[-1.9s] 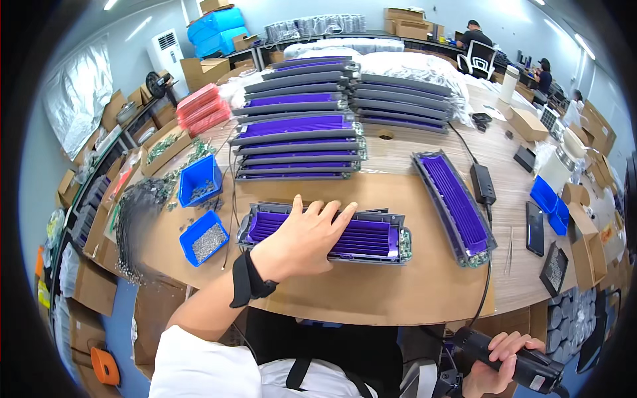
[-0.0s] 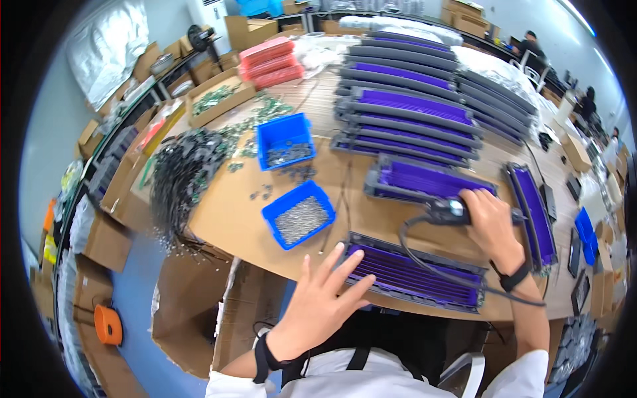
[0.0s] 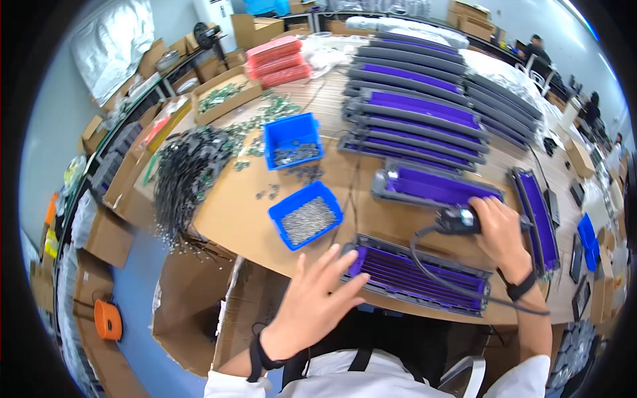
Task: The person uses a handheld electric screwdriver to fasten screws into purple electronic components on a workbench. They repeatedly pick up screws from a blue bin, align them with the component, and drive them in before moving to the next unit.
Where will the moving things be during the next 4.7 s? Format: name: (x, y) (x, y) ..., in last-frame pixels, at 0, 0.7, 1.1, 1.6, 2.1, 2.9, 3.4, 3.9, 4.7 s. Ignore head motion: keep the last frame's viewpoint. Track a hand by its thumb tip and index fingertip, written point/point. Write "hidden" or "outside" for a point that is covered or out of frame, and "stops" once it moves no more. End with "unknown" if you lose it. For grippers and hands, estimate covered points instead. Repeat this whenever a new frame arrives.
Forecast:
black corded electric screwdriver: (476, 221) (484, 254) (495, 277) (451, 285) (447, 284) (438, 271) (403, 256) (395, 245) (383, 249)
purple and gray louvered housing: (418, 278) (418, 278) (418, 278) (418, 278) (418, 278) (418, 278) (410, 293) stops
small gray module with black wire: hidden hidden (198, 144) (118, 80) (89, 172) (355, 293) (356, 269) hidden hidden
left hand: (352, 299)/(364, 274) (201, 168)/(198, 161) (201, 144)/(194, 144) (106, 81)/(111, 76) (77, 180)/(82, 166) (350, 288)/(355, 280) (364, 276)/(362, 253) (361, 272)/(363, 268) (358, 285)/(369, 270)
right hand: (480, 219)/(476, 206) (485, 267)/(487, 243) (491, 284)/(491, 253) (458, 291)/(454, 271) (455, 287)/(449, 269) (445, 283)/(449, 263) (403, 275)/(407, 246) (402, 263)/(401, 232) (400, 259)/(396, 238)

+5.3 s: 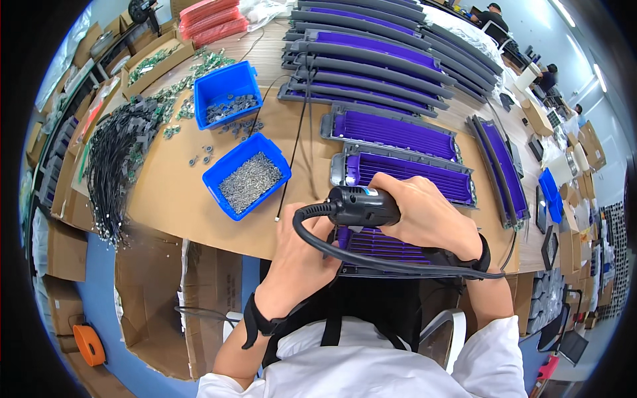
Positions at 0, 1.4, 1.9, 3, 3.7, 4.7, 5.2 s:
black corded electric screwdriver: (366, 207) (357, 204) (357, 209) (334, 211) (376, 115) (353, 114) (387, 114)
purple and gray louvered housing: (398, 249) (401, 251) (400, 253) (397, 257) (374, 242) stops
left hand: (328, 247)/(340, 223) (337, 247)/(337, 223) (334, 242)/(330, 223) (333, 237)/(334, 215) (321, 235)/(315, 216) (323, 237)/(314, 206) (323, 239)/(301, 185)
right hand: (384, 218)/(375, 191) (374, 221)/(376, 193) (379, 225)/(376, 198) (360, 225)/(349, 198) (287, 145)/(306, 98) (288, 128)/(307, 89) (335, 121)/(357, 78)

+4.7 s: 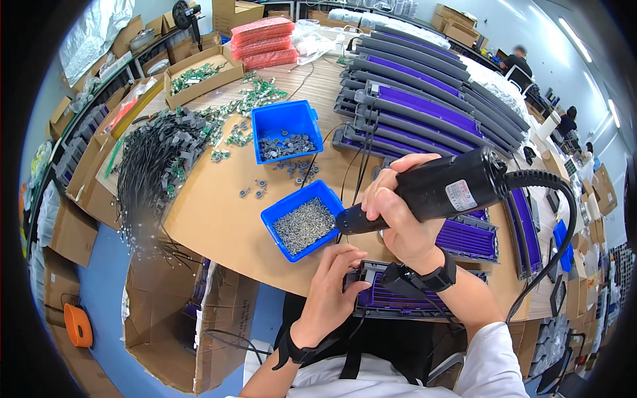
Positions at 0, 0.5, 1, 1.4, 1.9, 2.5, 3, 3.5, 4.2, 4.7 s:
black corded electric screwdriver: (430, 191) (457, 196) (467, 203) (466, 203) (466, 205) (476, 207) (473, 211) (501, 222) (484, 230) (479, 234)
left hand: (367, 283)/(365, 256) (366, 285)/(356, 235) (364, 285)/(358, 238) (365, 285)/(360, 241) (363, 284)/(364, 250) (364, 285)/(368, 251) (364, 284)/(365, 251) (363, 282)/(366, 263) stops
right hand: (372, 193)/(393, 160) (416, 196)/(437, 160) (418, 205)/(438, 169) (416, 207)/(437, 172) (418, 212)/(436, 179) (427, 212)/(447, 177) (420, 218)/(438, 185) (438, 242)/(457, 203) (422, 250)/(440, 213) (409, 267)/(432, 235)

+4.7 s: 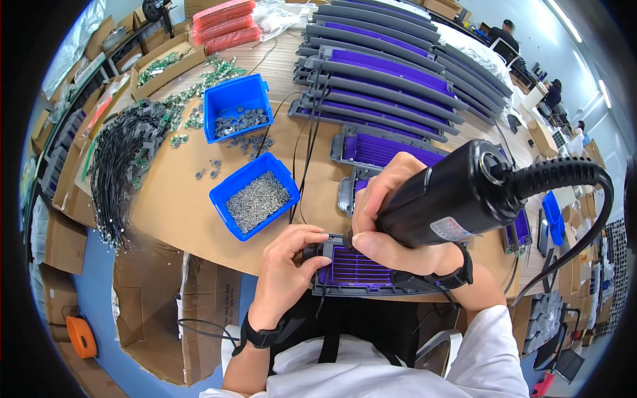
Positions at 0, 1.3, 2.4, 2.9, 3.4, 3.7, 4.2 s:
black corded electric screwdriver: (440, 202) (447, 153) (346, 146) (380, 131) (388, 134) stops
left hand: (327, 258)/(326, 236) (329, 259)/(326, 234) (330, 258)/(326, 233) (327, 258)/(313, 219) (329, 258)/(300, 201) (328, 257)/(298, 201) (326, 256)/(295, 198)
right hand: (351, 244)/(375, 203) (355, 181)/(375, 124) (279, 163)/(292, 130) (321, 132)/(340, 94) (335, 133)/(348, 97) stops

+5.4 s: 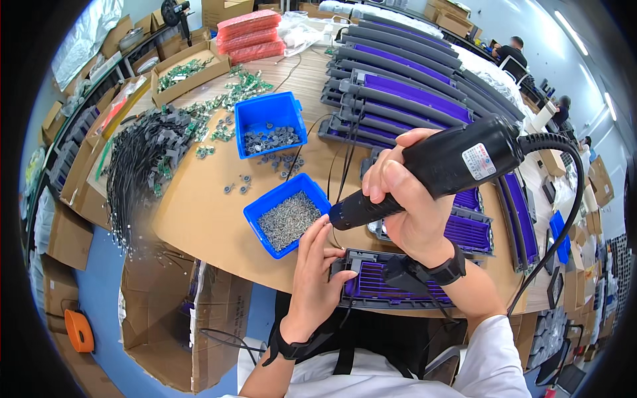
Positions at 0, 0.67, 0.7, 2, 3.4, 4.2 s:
black corded electric screwdriver: (435, 167) (471, 188) (472, 191) (442, 219) (510, 218) (564, 306)
purple and gray louvered housing: (406, 282) (403, 280) (403, 281) (402, 283) (408, 281) (423, 295)
left hand: (353, 274)/(333, 222) (352, 274)/(349, 242) (353, 272)/(349, 244) (354, 270)/(350, 248) (360, 273)/(348, 239) (349, 293)/(362, 286)
right hand: (387, 166)/(399, 131) (412, 193)/(431, 152) (412, 198)/(431, 156) (365, 245)/(375, 206) (438, 238)/(461, 185) (579, 309)/(587, 294)

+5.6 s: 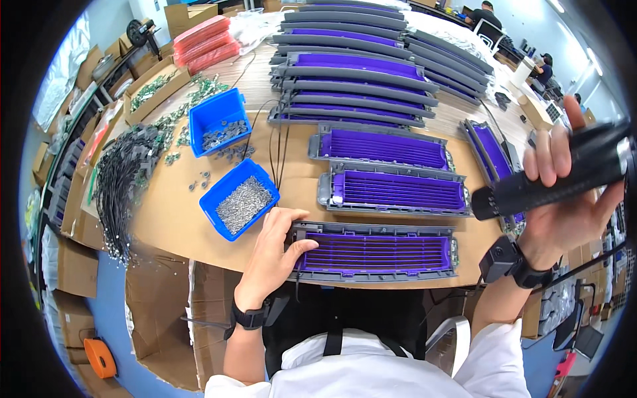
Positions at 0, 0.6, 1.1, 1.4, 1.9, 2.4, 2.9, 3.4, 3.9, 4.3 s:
black corded electric screwdriver: (557, 174) (382, 137) (380, 143) (378, 145) (373, 150) (378, 141) (367, 136) (342, 150) (330, 151) (327, 156)
purple and gray louvered housing: (374, 253) (360, 252) stops
right hand: (628, 193)/(556, 93) (331, 148)/(332, 124) (323, 160)/(328, 135) (322, 162)/(330, 137) (337, 219)/(324, 175) (329, 195)/(325, 136) (323, 168)/(326, 116) (287, 187)/(291, 151) (275, 190)/(282, 156) (284, 220)/(282, 182)

